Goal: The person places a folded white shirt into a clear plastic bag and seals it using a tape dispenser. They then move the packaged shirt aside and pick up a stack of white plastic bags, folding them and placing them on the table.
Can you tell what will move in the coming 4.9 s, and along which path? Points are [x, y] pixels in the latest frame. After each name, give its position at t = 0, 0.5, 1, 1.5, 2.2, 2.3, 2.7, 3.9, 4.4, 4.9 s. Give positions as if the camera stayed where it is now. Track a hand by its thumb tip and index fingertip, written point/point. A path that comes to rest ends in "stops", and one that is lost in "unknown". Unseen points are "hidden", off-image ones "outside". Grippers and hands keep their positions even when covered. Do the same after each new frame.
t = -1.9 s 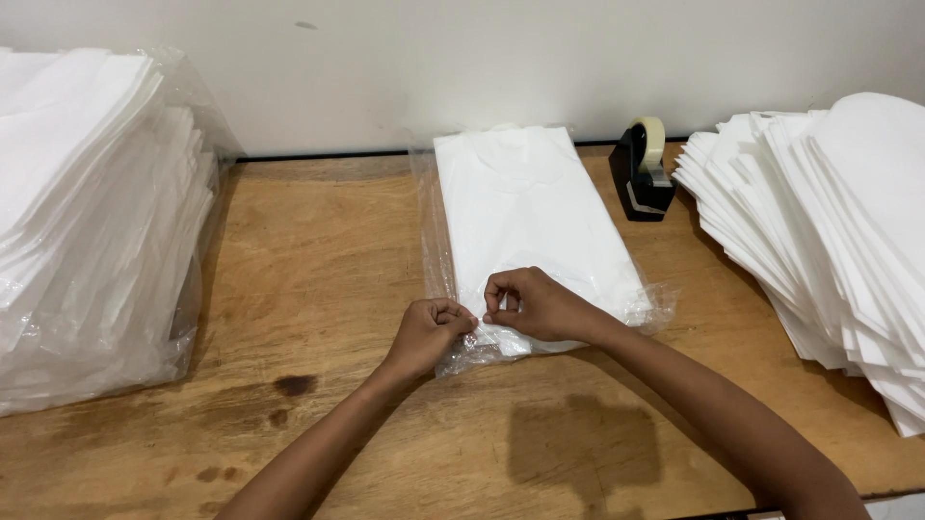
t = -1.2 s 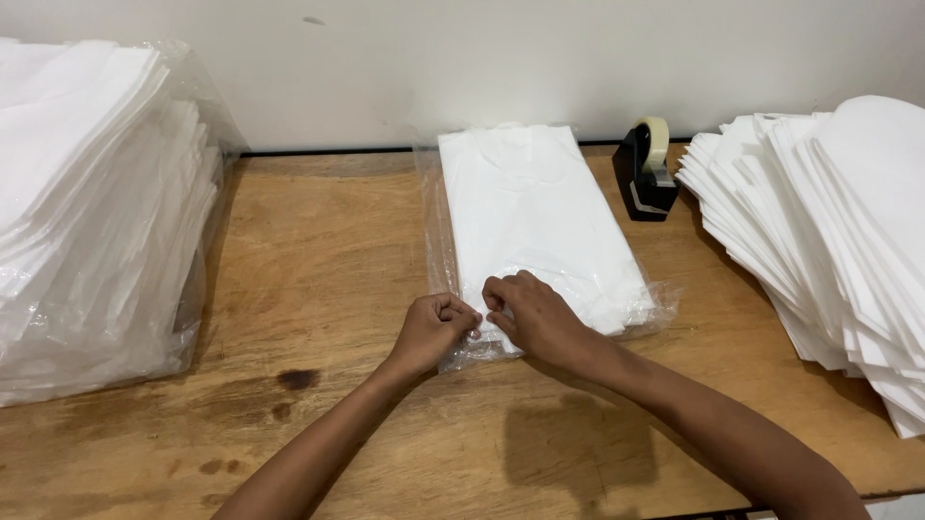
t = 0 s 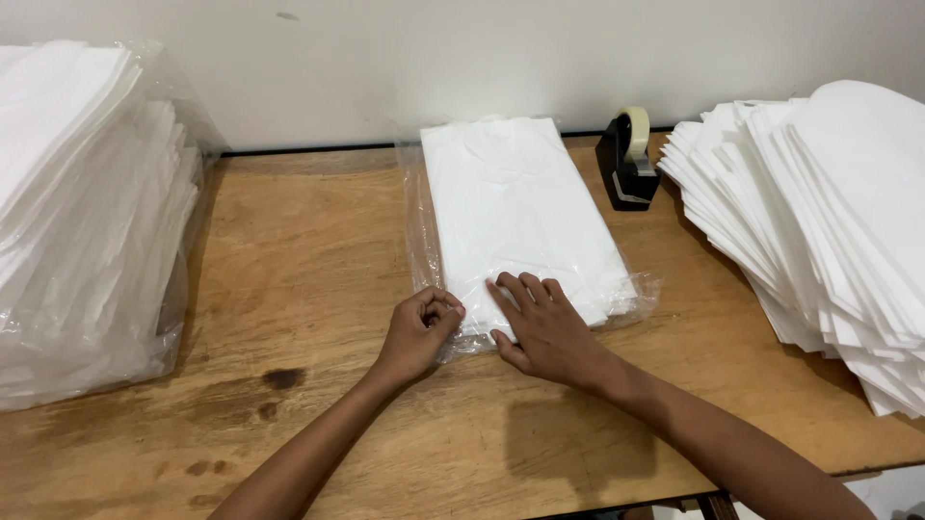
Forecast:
clear plastic pack of white bags: [517, 225] [517, 225] [515, 230] [490, 268] [485, 283] [485, 281] [445, 245] outside outside outside
left hand: [462, 314]/[464, 309] [456, 309]/[453, 301] [434, 292]/[415, 266] [410, 275]/[408, 270] [422, 285]/[409, 289] [422, 277]/[409, 283] [347, 231]/[350, 229] outside outside outside
right hand: [493, 335]/[487, 292] [527, 307]/[522, 263] [576, 232]/[600, 227] [555, 253]/[574, 264] [542, 263]/[534, 280] [537, 263]/[531, 276] [508, 232]/[501, 250] outside outside outside

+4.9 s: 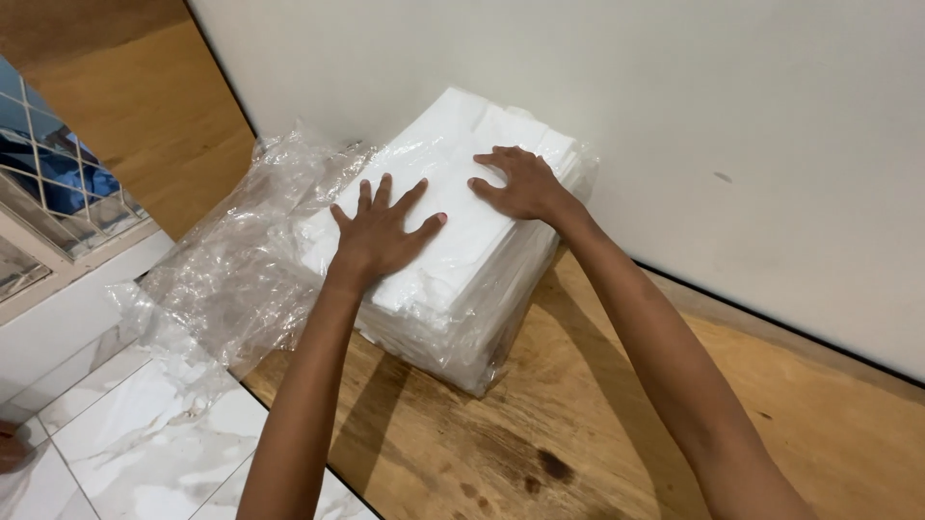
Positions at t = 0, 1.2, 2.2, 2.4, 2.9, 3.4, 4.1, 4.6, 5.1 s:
bunch of white tote bags: outside outside outside outside outside hidden outside outside [841, 482]
left hand: [445, 214]/[423, 187] [461, 203]/[437, 177] [888, 427]/[896, 389] outside outside outside outside [842, 387]/[841, 379] [735, 424]/[721, 411]
right hand: [468, 181]/[475, 159] [508, 156]/[499, 149] [912, 425]/[918, 373] outside outside outside outside outside outside

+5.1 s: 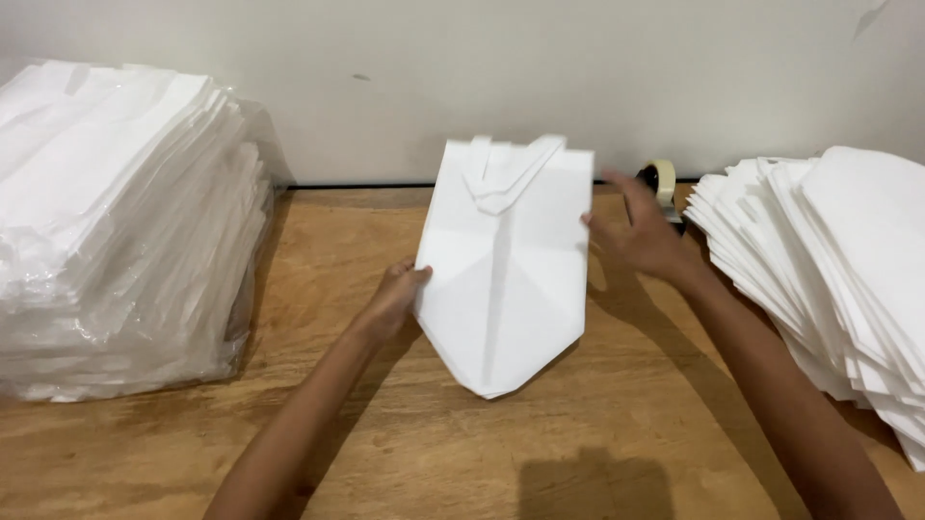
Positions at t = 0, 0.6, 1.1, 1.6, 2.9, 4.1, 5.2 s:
bunch of white tote bags: [503, 263] [505, 293] [505, 291] [513, 281] [513, 281] hidden hidden
bunch of white tote bags: [887, 243] [887, 243] [887, 243] [887, 243] outside [506, 247] [504, 270]
left hand: [436, 265]/[436, 264] [460, 363]/[442, 300] [445, 334]/[441, 295] [497, 291]/[507, 267] [794, 275]/[822, 279] [447, 224]/[438, 211] [442, 284]/[423, 250]
right hand: [585, 220]/[605, 177] [560, 305]/[565, 269] [564, 341]/[568, 290] [603, 291]/[600, 252] [881, 400]/[887, 329] [579, 204]/[602, 197] [556, 242]/[558, 225]

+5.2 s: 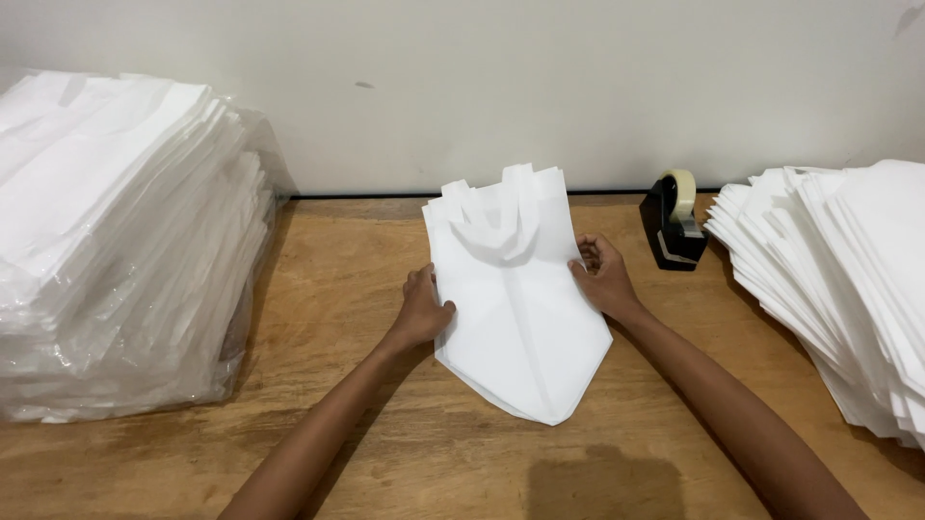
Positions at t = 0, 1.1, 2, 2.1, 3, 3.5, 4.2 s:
bunch of white tote bags: [893, 253] [893, 253] [893, 253] [893, 253] [893, 253] outside [728, 240]
left hand: [449, 306]/[428, 268] [447, 356]/[437, 298] [508, 308]/[523, 286] [545, 296]/[561, 279] [846, 323]/outside [850, 315]/[875, 318] [652, 178]/[679, 166]
right hand: [570, 262]/[572, 242] [579, 332]/[588, 293] [621, 322]/[627, 284] [654, 315]/[658, 275] outside outside outside

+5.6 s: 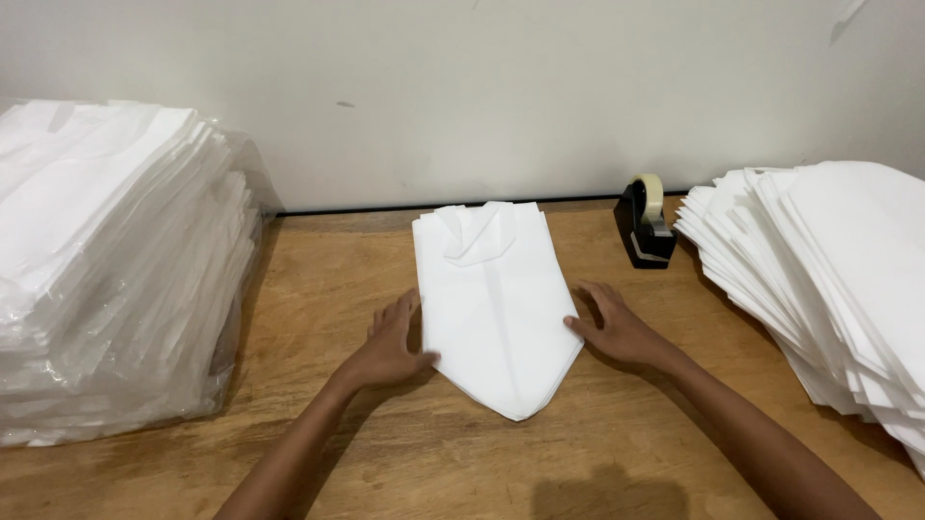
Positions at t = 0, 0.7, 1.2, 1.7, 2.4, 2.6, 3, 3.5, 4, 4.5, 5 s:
bunch of white tote bags: [496, 303] [497, 303] [496, 302] [496, 297] [495, 299] [495, 299] [500, 302] [512, 288] stops
bunch of white tote bags: [867, 263] [867, 263] [867, 263] [867, 263] [867, 263] [867, 263] [867, 263] [867, 263] [867, 263] outside [855, 263]
left hand: [447, 357]/[416, 288] [433, 366]/[429, 326] [433, 356]/[439, 331] [437, 336]/[440, 340] [443, 364]/[443, 336] [443, 351]/[445, 339] [445, 340]/[438, 338] [616, 284]/[619, 274] [805, 304]/[894, 274] [793, 293]/[830, 295] [749, 295]/[773, 294]
right hand: [561, 319]/[575, 287] [574, 362]/[568, 317] [572, 337]/[565, 329] [559, 382]/[561, 324] [554, 368]/[563, 332] [553, 395]/[562, 333] [565, 361]/[568, 325] [746, 315]/[721, 314] outside [862, 430]/[908, 363] [907, 368]/[858, 340]

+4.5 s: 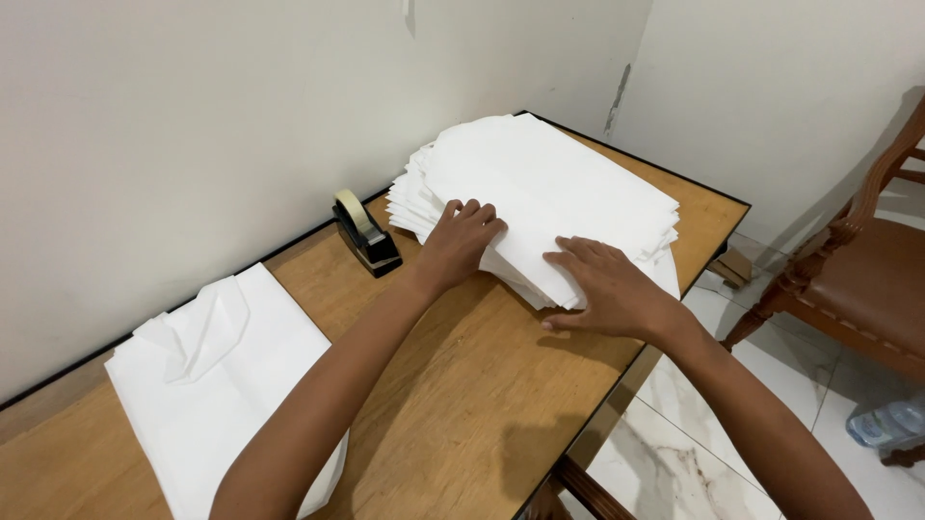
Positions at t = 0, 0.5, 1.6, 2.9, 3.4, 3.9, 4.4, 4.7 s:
bunch of white tote bags: [549, 195] [438, 236] [230, 403] [228, 408] [229, 407] stops
left hand: [475, 245]/[496, 233] [430, 275]/[446, 263] [133, 419]/[101, 408] [157, 490]/[107, 469] [184, 496]/[152, 463] [181, 493]/[154, 460] [201, 420]/[184, 377] [329, 300]/[334, 270]
right hand: [544, 331]/[547, 263] [514, 291]/[487, 283] [275, 372]/[280, 341] [307, 370]/[316, 329] [321, 377]/[309, 342] [321, 380]/[309, 348] [342, 352]/[335, 318] [429, 306]/[417, 265]

